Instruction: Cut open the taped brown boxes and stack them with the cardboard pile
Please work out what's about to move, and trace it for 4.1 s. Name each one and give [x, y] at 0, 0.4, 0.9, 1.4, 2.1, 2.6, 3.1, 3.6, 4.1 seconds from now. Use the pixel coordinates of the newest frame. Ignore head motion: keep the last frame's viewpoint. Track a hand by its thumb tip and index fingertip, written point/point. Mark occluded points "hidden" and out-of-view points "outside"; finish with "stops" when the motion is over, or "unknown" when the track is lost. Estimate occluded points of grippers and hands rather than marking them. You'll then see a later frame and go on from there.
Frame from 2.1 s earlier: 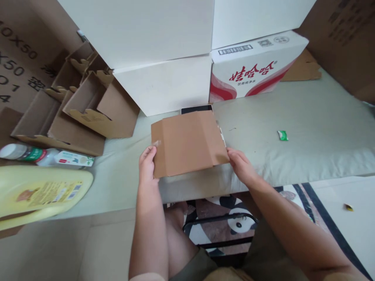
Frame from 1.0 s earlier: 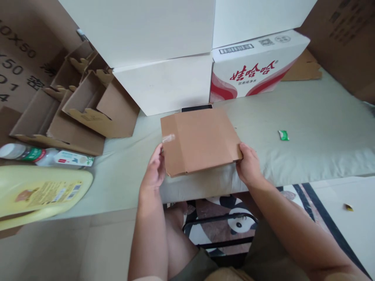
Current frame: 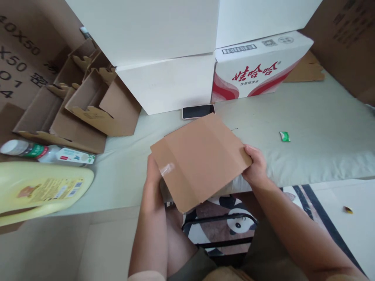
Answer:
brown cardboard box with tape: [200, 160] [200, 165] [190, 143] [210, 199] [207, 157] [206, 137] [204, 137] [280, 100] outside
left hand: [171, 155]/[165, 153] [163, 151]/[158, 155] [150, 146]/[156, 151] [165, 157]/[164, 153] unknown
right hand: [244, 146]/[247, 158] [249, 143]/[245, 152] [239, 142]/[228, 140] [229, 160]/[225, 143] [251, 133]/[230, 140] [232, 145]/[227, 145] [236, 148]/[232, 145] unknown

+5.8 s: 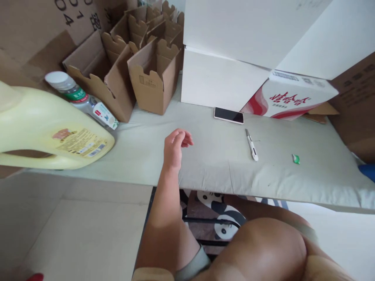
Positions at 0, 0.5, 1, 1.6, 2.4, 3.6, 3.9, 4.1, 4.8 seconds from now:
brown cardboard box with tape: [155, 76] [155, 76] [155, 76] [161, 79] [243, 153] [226, 147] [231, 142] [244, 143] [245, 147]
left hand: [185, 132]/[188, 137] [184, 131]/[188, 137] [172, 129]/[175, 139] [172, 129]/[177, 136] [215, 136]/[222, 131] unknown

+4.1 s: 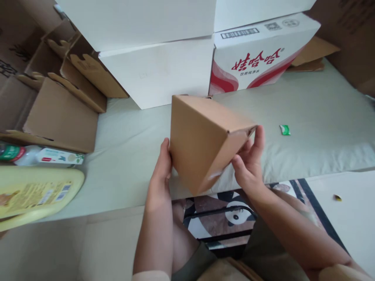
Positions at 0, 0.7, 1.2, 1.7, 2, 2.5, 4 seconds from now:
brown cardboard box with tape: [206, 140] [208, 145] [201, 147] stops
white utility knife: [226, 132] [226, 132] [226, 132] [225, 139] [225, 141] [246, 144] [245, 182]
left hand: [168, 134]/[184, 141] [182, 142]/[181, 136] [181, 145]/[185, 133] [180, 144]/[184, 133] [179, 144]/[184, 133] [179, 144]/[183, 133] [182, 145]/[187, 134]
right hand: [231, 157]/[255, 126] [222, 153]/[215, 137] [227, 145]/[227, 135] [228, 151]/[226, 141] [227, 151]/[216, 148] [234, 143]/[240, 145] [223, 167]/[228, 171]

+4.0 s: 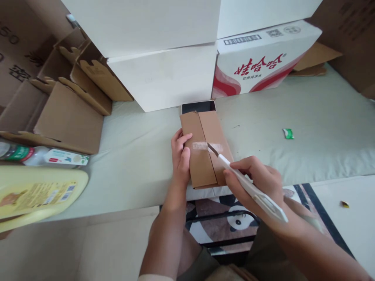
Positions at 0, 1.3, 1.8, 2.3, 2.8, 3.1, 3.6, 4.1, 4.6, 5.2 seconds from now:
brown cardboard box with tape: [206, 148] [206, 149] [205, 148] [206, 148] [208, 148] [208, 148] [208, 148] [203, 148] [193, 146] [205, 138]
white utility knife: [249, 185] [237, 185] [234, 180] [249, 187] [270, 184] [268, 164] [234, 137] [237, 162] stops
left hand: [186, 148]/[191, 136] [186, 149]/[190, 137] [186, 148]/[190, 137] [186, 148]/[190, 137] [185, 149]/[189, 136] [185, 149]/[189, 136] [185, 148]/[189, 137] [180, 147]/[183, 136] [167, 144]/[169, 138] [175, 147]/[168, 136]
right hand: [227, 169]/[232, 173] [224, 169]/[226, 179] [223, 166]/[224, 176] [232, 171]/[235, 181] [251, 170]/[255, 178] [262, 151]/[246, 150] [235, 153]/[228, 142] [231, 153]/[226, 144] [225, 167]/[214, 157] [245, 142]/[240, 129]

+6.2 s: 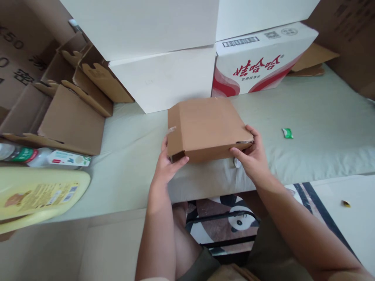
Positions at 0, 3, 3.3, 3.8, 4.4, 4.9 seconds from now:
brown cardboard box with tape: [207, 130] outside outside [319, 58] stops
brown cardboard box with tape: [55, 119] [55, 119] [55, 119] [55, 119] [55, 119] [22, 157]
right hand: [230, 146]/[243, 124] outside [360, 84]/outside [270, 113]/[267, 112] [78, 145]/[53, 132] [109, 123]/[115, 124]

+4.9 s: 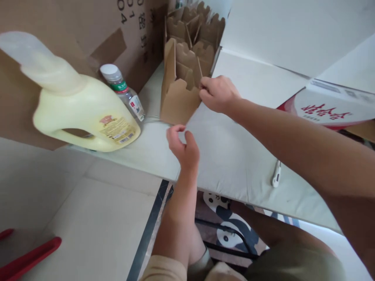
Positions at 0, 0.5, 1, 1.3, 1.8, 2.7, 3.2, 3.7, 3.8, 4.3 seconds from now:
brown cardboard box with tape: [182, 84] [264, 159] [260, 157] [257, 159] [259, 162] [239, 140] [242, 132] [248, 146] [251, 147] [252, 149]
left hand: [186, 132]/[186, 130] [235, 134]/[237, 126] [252, 131]/[250, 130] [255, 132]/[245, 144] [260, 136]/[246, 135] [224, 124]/[223, 122] [240, 130]/[236, 135] [238, 136]/[232, 146] [245, 142]/[236, 149] [248, 154]/[242, 152]
right hand: [202, 92]/[201, 96] [318, 167]/[301, 165] [307, 165]/[312, 160] [310, 164]/[303, 161] [346, 177]/[303, 163] [297, 163]/[287, 147] [295, 168]/[292, 145] [307, 160]/[293, 142] [300, 160]/[291, 143] [293, 164]/[286, 150]

